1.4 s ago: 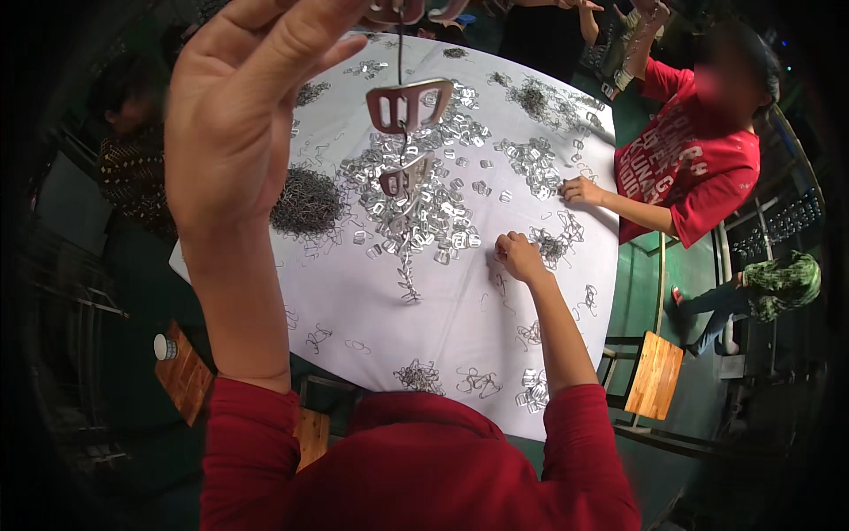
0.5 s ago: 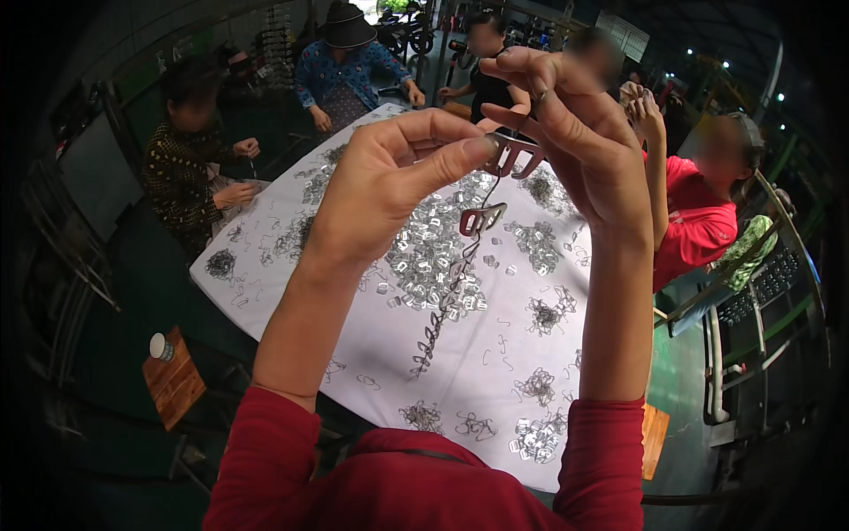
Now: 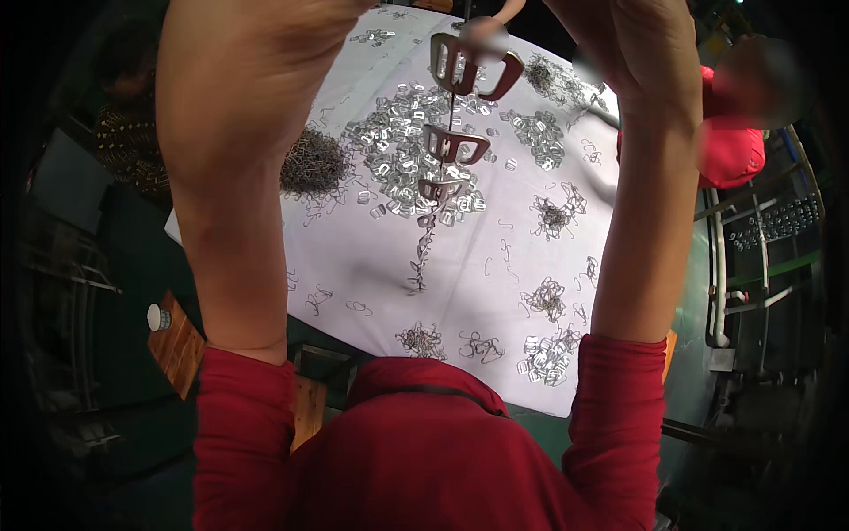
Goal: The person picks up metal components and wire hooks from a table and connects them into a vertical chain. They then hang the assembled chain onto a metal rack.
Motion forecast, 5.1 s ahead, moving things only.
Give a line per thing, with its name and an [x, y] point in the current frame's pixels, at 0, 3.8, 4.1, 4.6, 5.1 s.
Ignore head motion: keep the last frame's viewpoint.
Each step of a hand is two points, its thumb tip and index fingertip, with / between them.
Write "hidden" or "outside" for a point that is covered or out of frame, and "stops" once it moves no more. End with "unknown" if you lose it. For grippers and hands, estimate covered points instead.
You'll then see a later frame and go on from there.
chain of metal buckles and hooks: [439, 183] [476, 65] [430, 72] [299, 230] [221, 437]
right hand: outside [508, 273]/[513, 268] [523, 232]/[526, 233] [503, 259]/[507, 261] [421, 247]/[425, 240]

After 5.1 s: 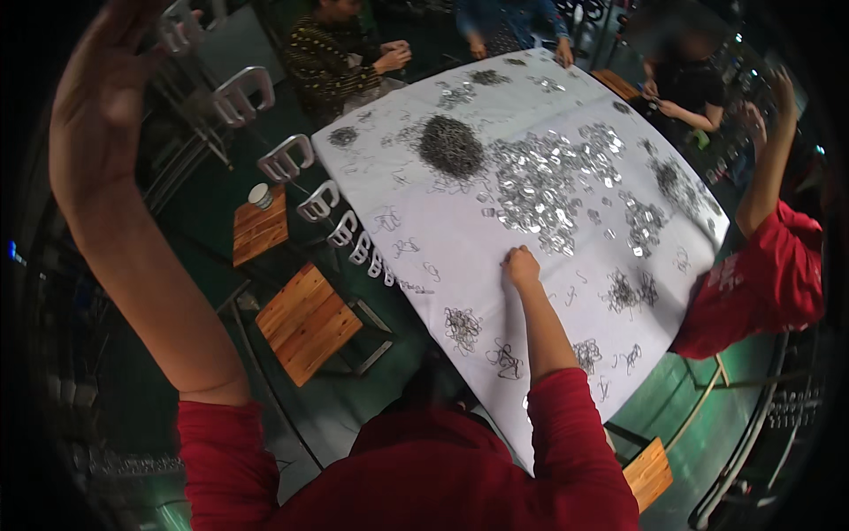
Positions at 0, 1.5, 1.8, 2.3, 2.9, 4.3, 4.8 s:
chain of metal buckles and hooks: [312, 199] [160, 455] [175, 493] [160, 518] [131, 522] hidden hidden
right hand: [504, 262]/[509, 259] [104, 411]/[99, 404] [121, 462]/[116, 458] [117, 499]/[117, 497] unknown

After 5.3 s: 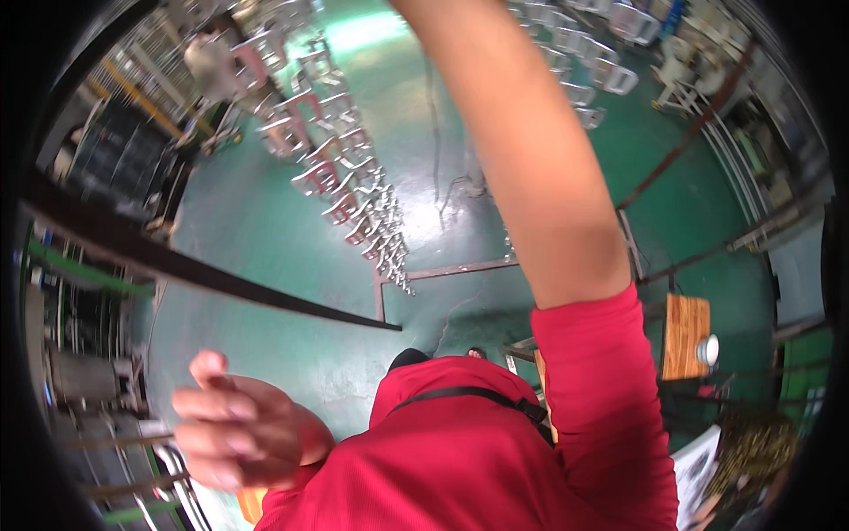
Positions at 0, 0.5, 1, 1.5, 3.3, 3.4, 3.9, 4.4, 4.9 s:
left hand: [235, 482]/[242, 464] [442, 504]/[475, 497] [479, 523]/[492, 527] outside outside outside outside outside outside

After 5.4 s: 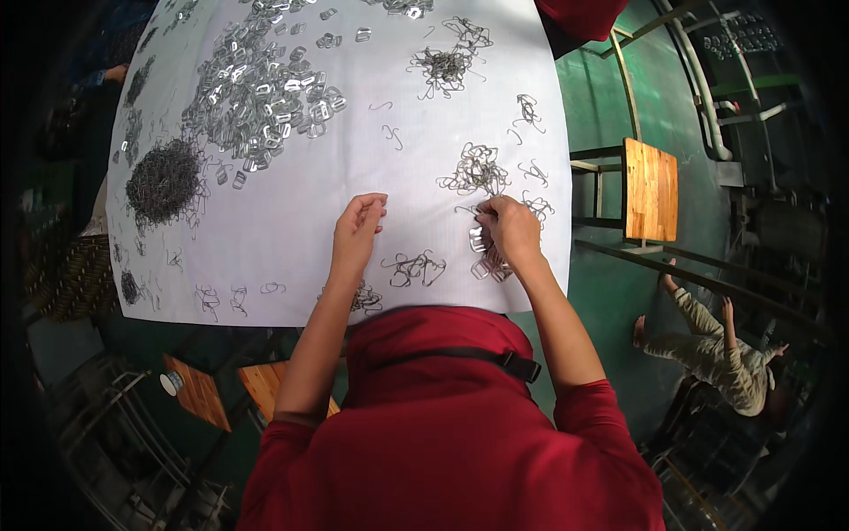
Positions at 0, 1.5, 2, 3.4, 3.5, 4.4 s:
bunch of wire hooks: [442, 68] [410, 63] [427, 81] stops
wire hook: [382, 106] [382, 106] [382, 106] [339, 172] [343, 175] [391, 245]
left hand: [378, 203]/[385, 200] [321, 420]/[303, 407] [213, 329]/[218, 313] [279, 266]/[260, 250] [280, 257]/[261, 240] [356, 126]/[353, 106]
right hand: [482, 217]/[486, 212] [417, 67]/[415, 58] [444, 56]/[441, 38] [351, 162]/[350, 157] [352, 170]/[353, 165] [405, 250]/[394, 241]

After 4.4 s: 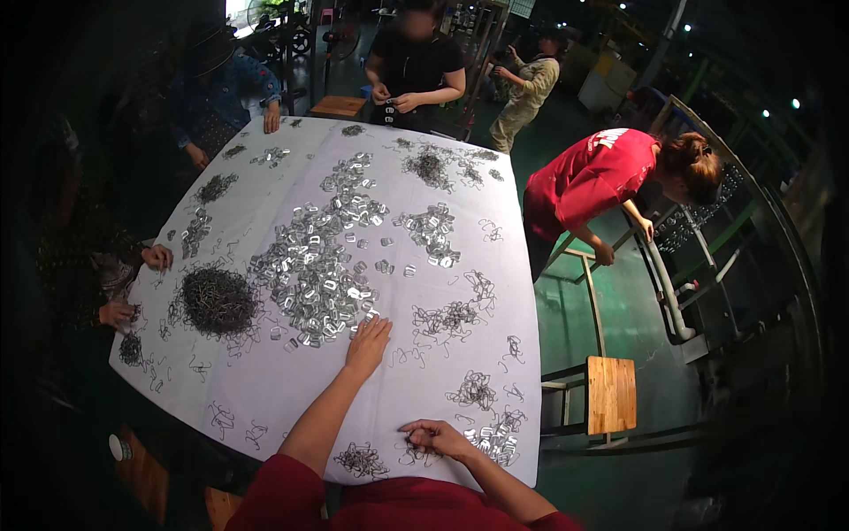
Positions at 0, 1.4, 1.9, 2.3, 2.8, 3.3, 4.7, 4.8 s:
wire hook: [405, 433] [386, 419] [400, 408] [400, 408] [390, 406] [384, 400] [382, 372] [357, 368]
silver metal buckle: hidden hidden hidden hidden hidden hidden [385, 387] [361, 374]
left hand: [388, 340]/[389, 324] [352, 385]/[354, 376] [351, 460]/[355, 450] [327, 515]/[329, 492] [327, 410]/[330, 401] [364, 347]/[361, 341] [378, 388]/[384, 377] [354, 378]/[360, 366]
right hand: [412, 438]/[403, 431] [390, 415]/[384, 406] [409, 412]/[411, 388] [429, 396]/[431, 384] [396, 404]/[398, 398] [385, 408]/[386, 400] [396, 357]/[393, 346] [394, 343]/[392, 334]

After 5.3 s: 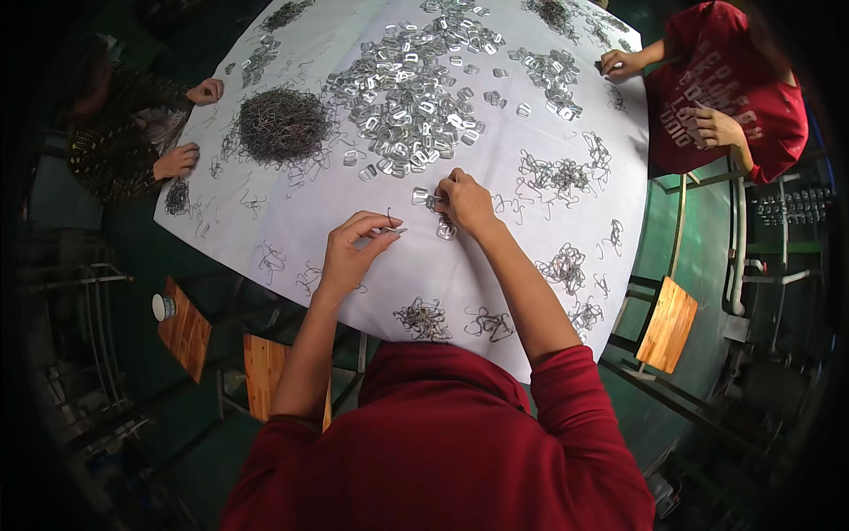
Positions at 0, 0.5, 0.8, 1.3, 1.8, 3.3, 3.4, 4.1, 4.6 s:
wire hook: [390, 215] [427, 247] [430, 250] hidden hidden hidden hidden hidden hidden
silver metal buckle: [393, 231] [427, 246] [426, 250] [430, 258] [437, 261] hidden hidden hidden hidden
silver metal buckle: [436, 203] [432, 224] [430, 247] [435, 254] [445, 256] [418, 246] [415, 247] [442, 263] [427, 269]
wire hook: hidden hidden hidden [491, 206] [477, 206] [412, 237] [409, 236] [441, 254] [430, 252]
silver metal buckle: [446, 230] [446, 230] [446, 230] [446, 230] [446, 230] [445, 231] [443, 231] [440, 246] [433, 260]
left hand: [395, 236]/[397, 224] [428, 254]/[431, 240] [425, 252]/[425, 237] [420, 254]/[422, 251] [430, 252]/[431, 248] [409, 260]/[415, 244] [405, 259]/[410, 243] [438, 273]/[438, 259] [419, 259]/[421, 249]
right hand: [439, 202]/[443, 193] [446, 227]/[443, 215] [443, 249]/[441, 241] [491, 212]/[493, 210] [485, 207]/[488, 203] [449, 231]/[444, 218] [446, 237]/[440, 224] [456, 241]/[456, 241] [446, 254]/[444, 246]

